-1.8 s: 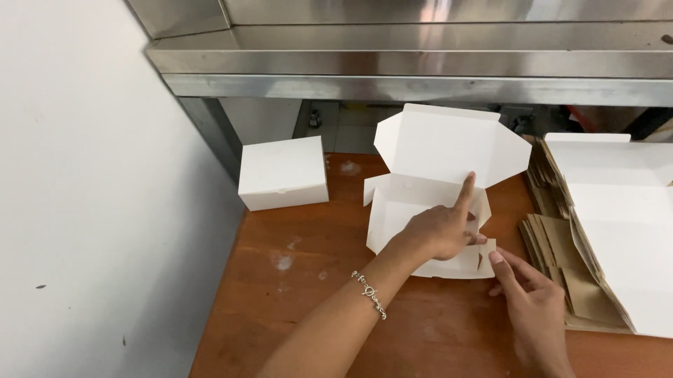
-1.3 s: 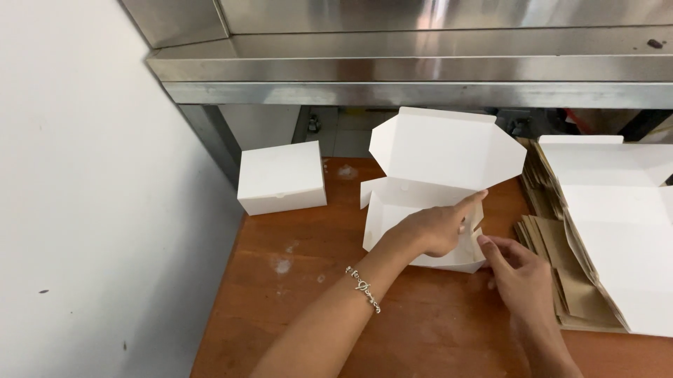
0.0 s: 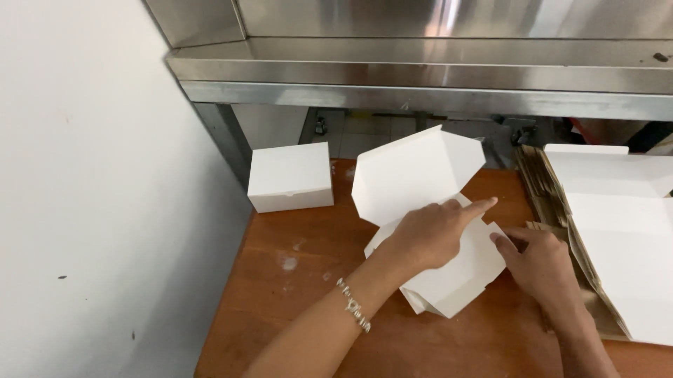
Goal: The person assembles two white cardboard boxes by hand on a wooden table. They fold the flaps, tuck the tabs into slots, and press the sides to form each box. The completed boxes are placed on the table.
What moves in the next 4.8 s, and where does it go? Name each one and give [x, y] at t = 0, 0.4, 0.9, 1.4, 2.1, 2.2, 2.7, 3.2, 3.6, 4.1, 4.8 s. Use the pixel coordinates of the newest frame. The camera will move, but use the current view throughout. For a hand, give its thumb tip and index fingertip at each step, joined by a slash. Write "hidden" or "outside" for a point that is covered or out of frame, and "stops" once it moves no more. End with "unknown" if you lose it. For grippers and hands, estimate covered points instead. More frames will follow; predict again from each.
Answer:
white cardboard box with hinged lid: [433, 223] [428, 223] [437, 223] [451, 220] [448, 216] [451, 216] [446, 216] [442, 215] [439, 214] [431, 208] [433, 209]
left hand: [445, 228]/[494, 203] [380, 272]/[426, 269] [387, 256]/[398, 271] [429, 243]/[425, 250] [417, 259]/[426, 267] [410, 260]/[425, 269] [415, 259]/[433, 262] [416, 260]/[429, 262] [419, 265]/[434, 252] [380, 248]/[406, 253] [414, 243]/[420, 244]
right hand: [496, 240]/[495, 233] [492, 234]/[500, 216] [454, 292]/[456, 293] [489, 303]/[497, 298] [459, 287]/[467, 295] [460, 288]/[468, 298] [450, 277]/[444, 269] [453, 275]/[449, 280] [442, 275]/[435, 261] [447, 272]/[439, 263] [447, 272]/[438, 262]

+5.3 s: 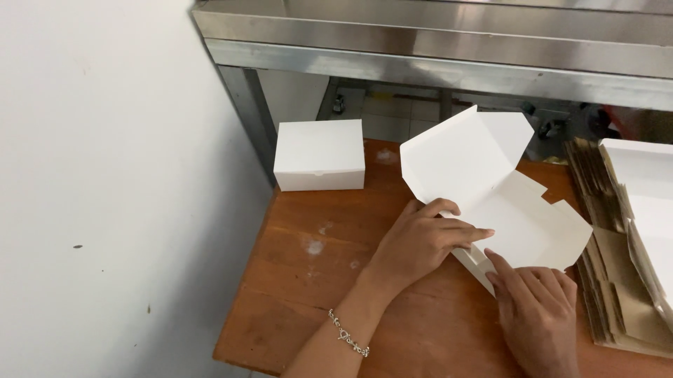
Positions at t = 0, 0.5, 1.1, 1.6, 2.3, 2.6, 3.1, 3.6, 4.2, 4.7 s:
white cardboard box with hinged lid: [490, 202] [503, 197] [512, 201] [510, 198] [512, 195] [492, 189] [502, 190] [506, 206] [503, 216] [495, 215]
left hand: [459, 236]/[488, 231] [467, 231]/[500, 196] [489, 247]/[495, 193] [489, 242]/[497, 196] [482, 223]/[492, 196] [437, 165]/[408, 144] [462, 180]/[449, 147] [450, 188]/[449, 169] [436, 175]/[459, 160] [447, 176]/[456, 154]
right hand: [495, 270]/[490, 256] [469, 261]/[468, 244] [587, 201]/[573, 176] [577, 218]/[552, 202] [561, 215]/[549, 203] [540, 220]/[535, 204] [548, 213]/[571, 194] [601, 211]/[619, 181] [586, 212]/[593, 199] [573, 224]/[558, 194]

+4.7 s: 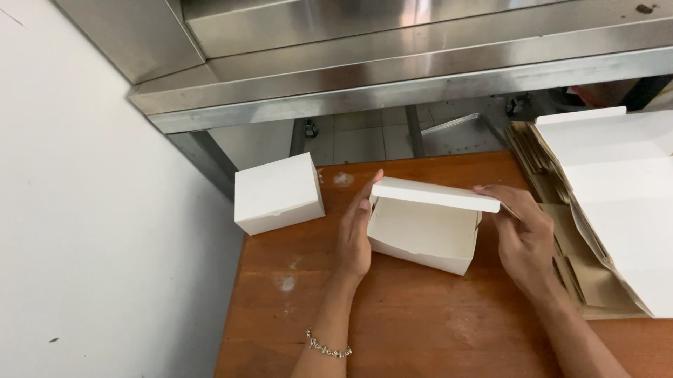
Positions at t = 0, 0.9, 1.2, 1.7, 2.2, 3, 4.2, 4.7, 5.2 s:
white cardboard box with hinged lid: [427, 223] [432, 223] [432, 221] [431, 220] [426, 215] [414, 198] [428, 188] stops
left hand: [367, 200]/[380, 174] [369, 206]/[382, 181] [366, 207]/[387, 188] [415, 259]/[394, 185] [413, 245]/[383, 179] [386, 216]/[358, 192] [417, 238]/[396, 195] [412, 236]/[383, 179] [414, 240]/[387, 194]
right hand: [502, 215]/[480, 191] [500, 214]/[478, 187] [501, 234]/[467, 197] [493, 230]/[461, 198] [489, 231]/[456, 200] [442, 252]/[445, 199] [447, 228]/[451, 195] [444, 231]/[442, 205] [420, 241]/[441, 206]

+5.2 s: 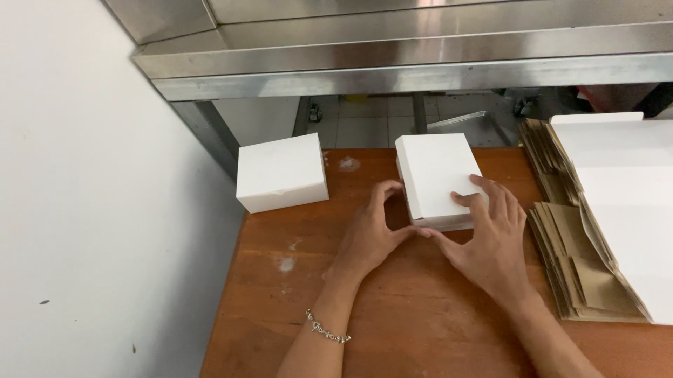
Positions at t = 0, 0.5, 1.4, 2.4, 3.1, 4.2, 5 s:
white cardboard box with hinged lid: [440, 181] [445, 183] [446, 185] [441, 186] [428, 191] [429, 192] [454, 184]
left hand: [424, 230]/[399, 182] [422, 233]/[417, 191] [427, 235]/[412, 194] [434, 234]/[405, 186] [440, 247]/[394, 173] [436, 245]/[393, 167] [419, 219]/[412, 189]
right hand: [428, 233]/[453, 198] [428, 223]/[454, 188] [431, 235]/[449, 192] [435, 222]/[449, 193] [437, 231]/[442, 202] [424, 240]/[430, 202] [440, 216]/[443, 193]

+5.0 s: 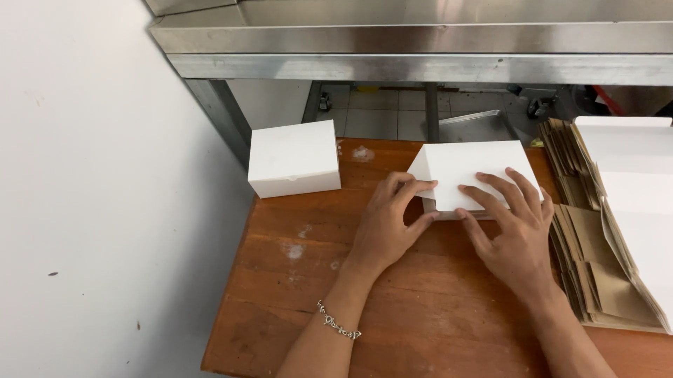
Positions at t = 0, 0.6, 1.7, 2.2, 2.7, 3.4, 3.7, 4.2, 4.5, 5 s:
white cardboard box with hinged lid: [478, 180] [469, 187] [469, 187] [464, 186] [465, 176] [465, 175] [463, 174] [460, 171] [454, 173] [452, 174]
left hand: [439, 214]/[433, 183] [449, 238]/[429, 169] [448, 240]/[424, 163] [449, 244]/[422, 165] [426, 216]/[433, 186] [437, 232]/[439, 180] [439, 220]/[439, 178] [437, 221]/[442, 176] [432, 204]/[437, 171] [427, 197]/[435, 175]
right hand: [460, 213]/[465, 189] [454, 221]/[457, 203] [455, 221]/[461, 201] [463, 217]/[458, 203] [464, 237]/[473, 190] [469, 230]/[475, 185] [464, 228]/[478, 176] [463, 227]/[492, 165] [457, 229]/[476, 173] [456, 229]/[472, 174]

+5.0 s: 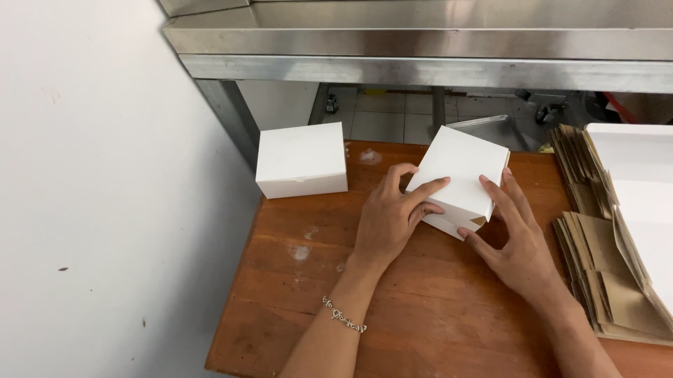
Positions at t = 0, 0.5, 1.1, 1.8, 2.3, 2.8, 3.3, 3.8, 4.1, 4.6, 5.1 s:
left hand: [435, 201]/[443, 180] [435, 207]/[444, 183] [408, 201]/[436, 173] [459, 220]/[434, 178] [455, 225]/[449, 184] [440, 224]/[459, 205] [436, 213]/[448, 187] [420, 206]/[444, 192] [415, 207]/[443, 193] [411, 188]/[405, 161] [418, 186]/[417, 164]
right hand: [464, 235]/[481, 180] [465, 237]/[478, 185] [463, 238]/[477, 189] [479, 226]/[479, 205] [488, 223]/[482, 218] [503, 211]/[512, 182] [492, 222]/[497, 186] [491, 223]/[500, 188] [495, 226]/[506, 181] [496, 225]/[502, 187] [505, 219]/[510, 185]

